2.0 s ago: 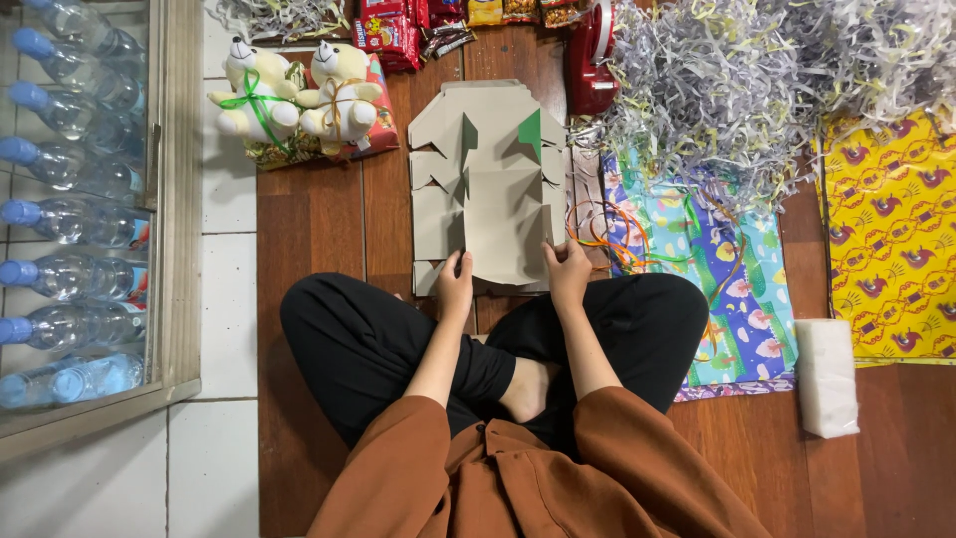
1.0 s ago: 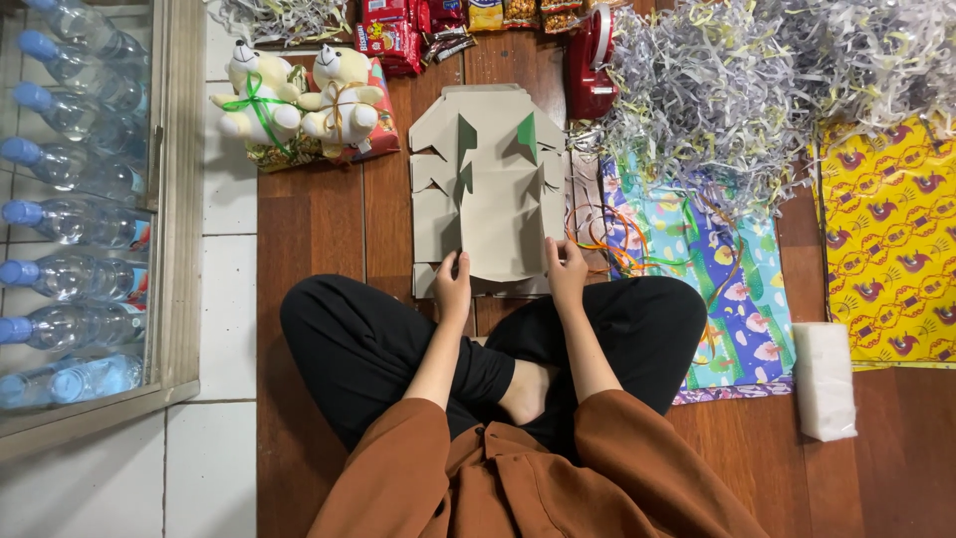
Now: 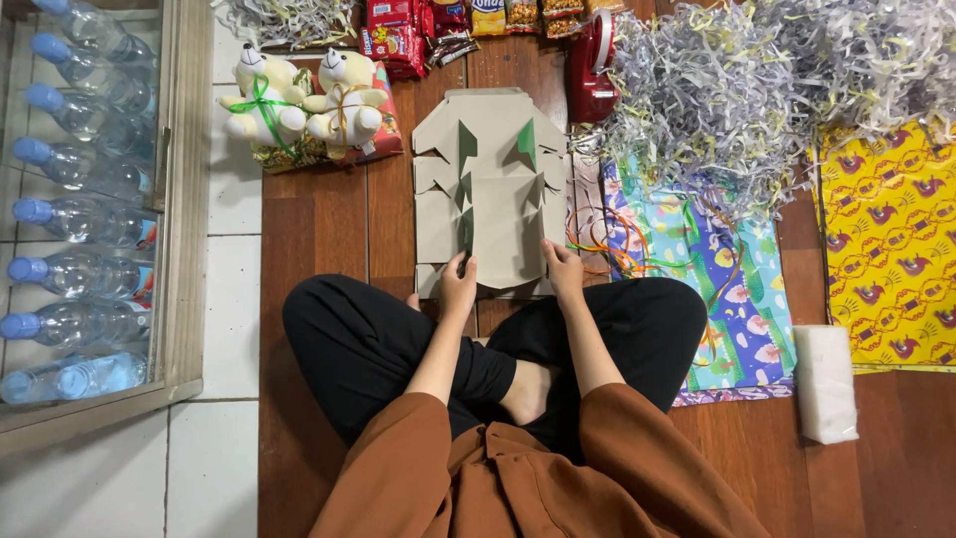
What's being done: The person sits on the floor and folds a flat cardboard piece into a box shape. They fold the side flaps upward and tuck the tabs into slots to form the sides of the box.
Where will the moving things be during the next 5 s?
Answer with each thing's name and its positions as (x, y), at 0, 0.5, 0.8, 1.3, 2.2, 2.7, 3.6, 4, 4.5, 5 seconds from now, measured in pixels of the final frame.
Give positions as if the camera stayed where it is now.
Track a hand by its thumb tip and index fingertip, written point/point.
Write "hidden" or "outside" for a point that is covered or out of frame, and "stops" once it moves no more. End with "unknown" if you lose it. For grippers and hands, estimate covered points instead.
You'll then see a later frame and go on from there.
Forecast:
folding cardboard box with green flaps: (502, 205) (500, 207) (500, 206) (499, 207) (498, 205) (504, 206) (493, 190) (497, 191) (496, 188) (486, 188)
left hand: (473, 256)/(463, 253) (475, 265)/(453, 254) (468, 268)/(461, 252) (466, 254)/(458, 251) (468, 256)/(462, 254) (459, 259)/(458, 263) (475, 252)/(459, 238) (475, 255)/(460, 245) (477, 238)/(463, 243) (453, 242)/(460, 247)
right hand: (541, 238)/(544, 240) (543, 259)/(546, 241) (545, 260)/(544, 245) (541, 244)/(540, 245) (534, 239)/(542, 236) (560, 245)/(562, 244) (517, 229)/(489, 216) (451, 182)/(473, 156) (469, 173)/(468, 166) (460, 187)/(461, 182)

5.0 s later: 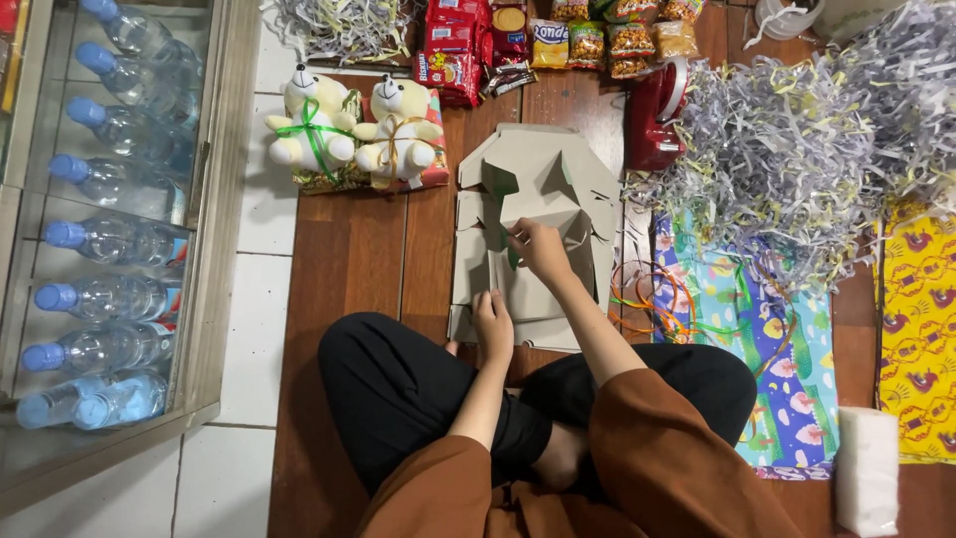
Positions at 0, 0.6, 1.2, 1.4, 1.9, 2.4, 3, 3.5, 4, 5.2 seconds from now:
folding cardboard box with green flaps: (535, 242) (543, 232) (546, 235) (545, 234) (543, 232) (542, 232) (547, 242) (552, 245) (551, 247) (554, 254)
left hand: (493, 292)/(498, 296) (501, 289)/(505, 285) (508, 281)/(502, 273) (503, 288)/(488, 276) (502, 291)/(493, 280) (505, 288)/(497, 280) (505, 287)/(499, 281) stops
right hand: (510, 242)/(511, 236) (511, 269)/(510, 254) (514, 266)/(513, 245) (514, 267)/(518, 246) (508, 229)/(528, 212) (515, 240)/(507, 223) (525, 265)/(525, 252) (521, 275)/(523, 260) (516, 283)/(515, 270) (639, 280)/(629, 273)

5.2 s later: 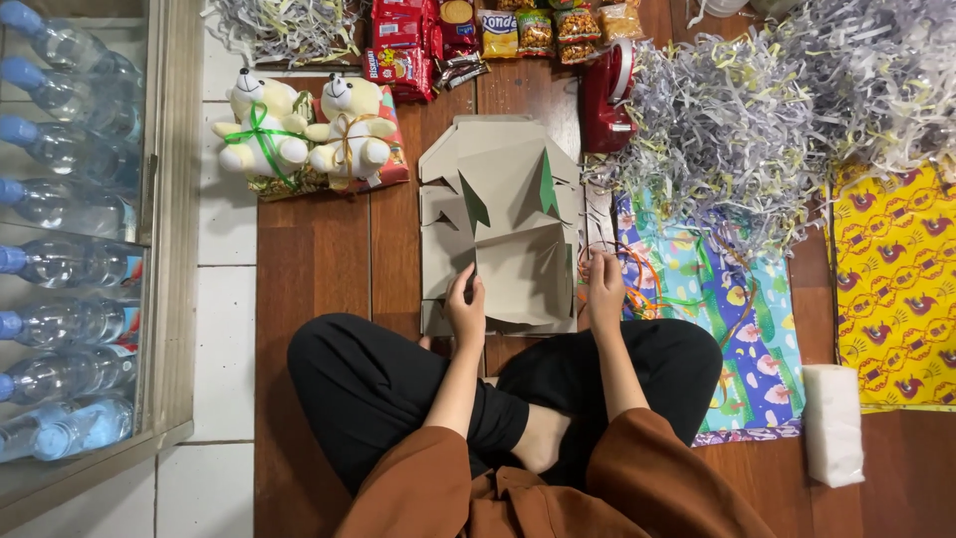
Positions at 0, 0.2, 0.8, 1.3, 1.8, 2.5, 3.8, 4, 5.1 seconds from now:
right hand: (602, 256)/(592, 251) (595, 248)/(565, 253) (586, 257)/(569, 248) (566, 271)/(574, 243) (577, 276)/(568, 237) (566, 273)/(573, 248) (575, 269)/(580, 230) (581, 267)/(581, 233) (561, 266)/(571, 228)

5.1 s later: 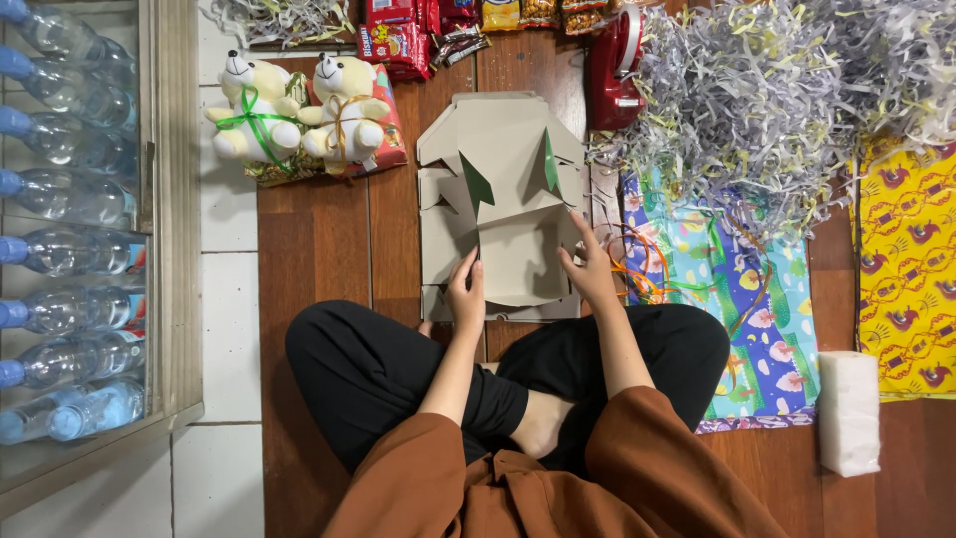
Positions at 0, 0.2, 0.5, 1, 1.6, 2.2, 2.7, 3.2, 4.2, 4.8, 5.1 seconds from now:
folding cardboard box with green flaps: (521, 223) (522, 222) (521, 223) (505, 222) (511, 217) (513, 214) (506, 212) (507, 210) (499, 209) (483, 226) (486, 228)
left hand: (476, 262)/(474, 247) (477, 261)/(475, 246) (478, 262)/(476, 247) (465, 263)/(449, 245) (573, 236)/(555, 231) (559, 235)/(551, 228) (560, 235)/(551, 235) (541, 250)/(542, 234) (542, 250)/(536, 246) (536, 260)/(531, 254) (535, 263)/(529, 258)
right hand: (561, 248)/(572, 208) (551, 258)/(573, 207) (572, 264)/(574, 219) (565, 263)/(562, 222) (557, 270)/(574, 223) (566, 262)/(571, 230) (548, 259)/(552, 231) (546, 257)/(555, 239) (553, 261)/(557, 255) (545, 270)/(546, 264) (544, 269)/(545, 265)

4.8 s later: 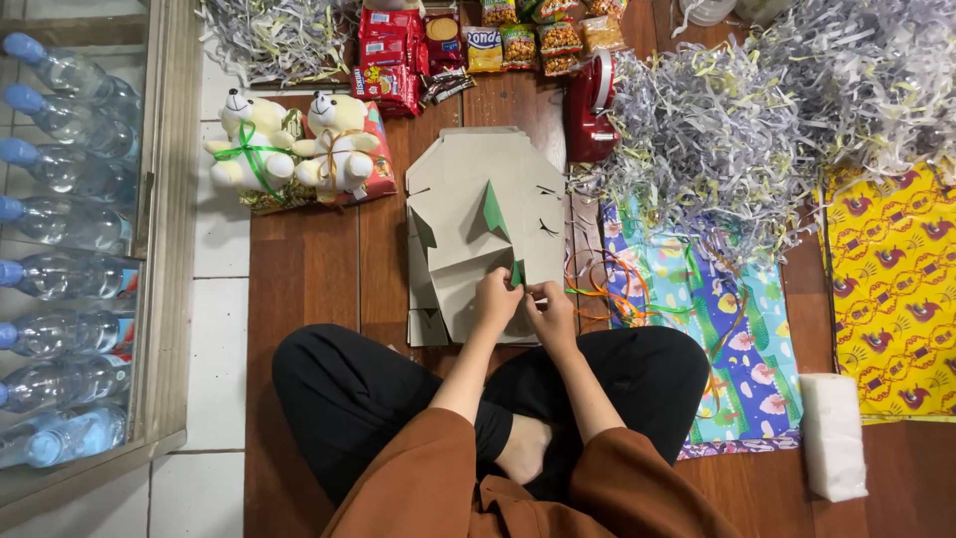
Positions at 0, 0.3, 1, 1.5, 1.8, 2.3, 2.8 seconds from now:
folding cardboard box with green flaps: (469, 254) (471, 256) (477, 244) (476, 246) (481, 240) (502, 234) (516, 265)
left hand: (521, 287)/(516, 281) (519, 290)/(513, 284) (520, 282)/(514, 273) (523, 281)/(515, 279) (532, 278)/(523, 271) (508, 319)/(506, 312) (474, 320)/(450, 299)
right hand: (529, 296)/(529, 290) (527, 295)/(528, 291) (530, 287)/(533, 284) (537, 287)/(538, 284) (542, 282)/(544, 280) (541, 288)/(558, 257) (493, 322)/(525, 291)

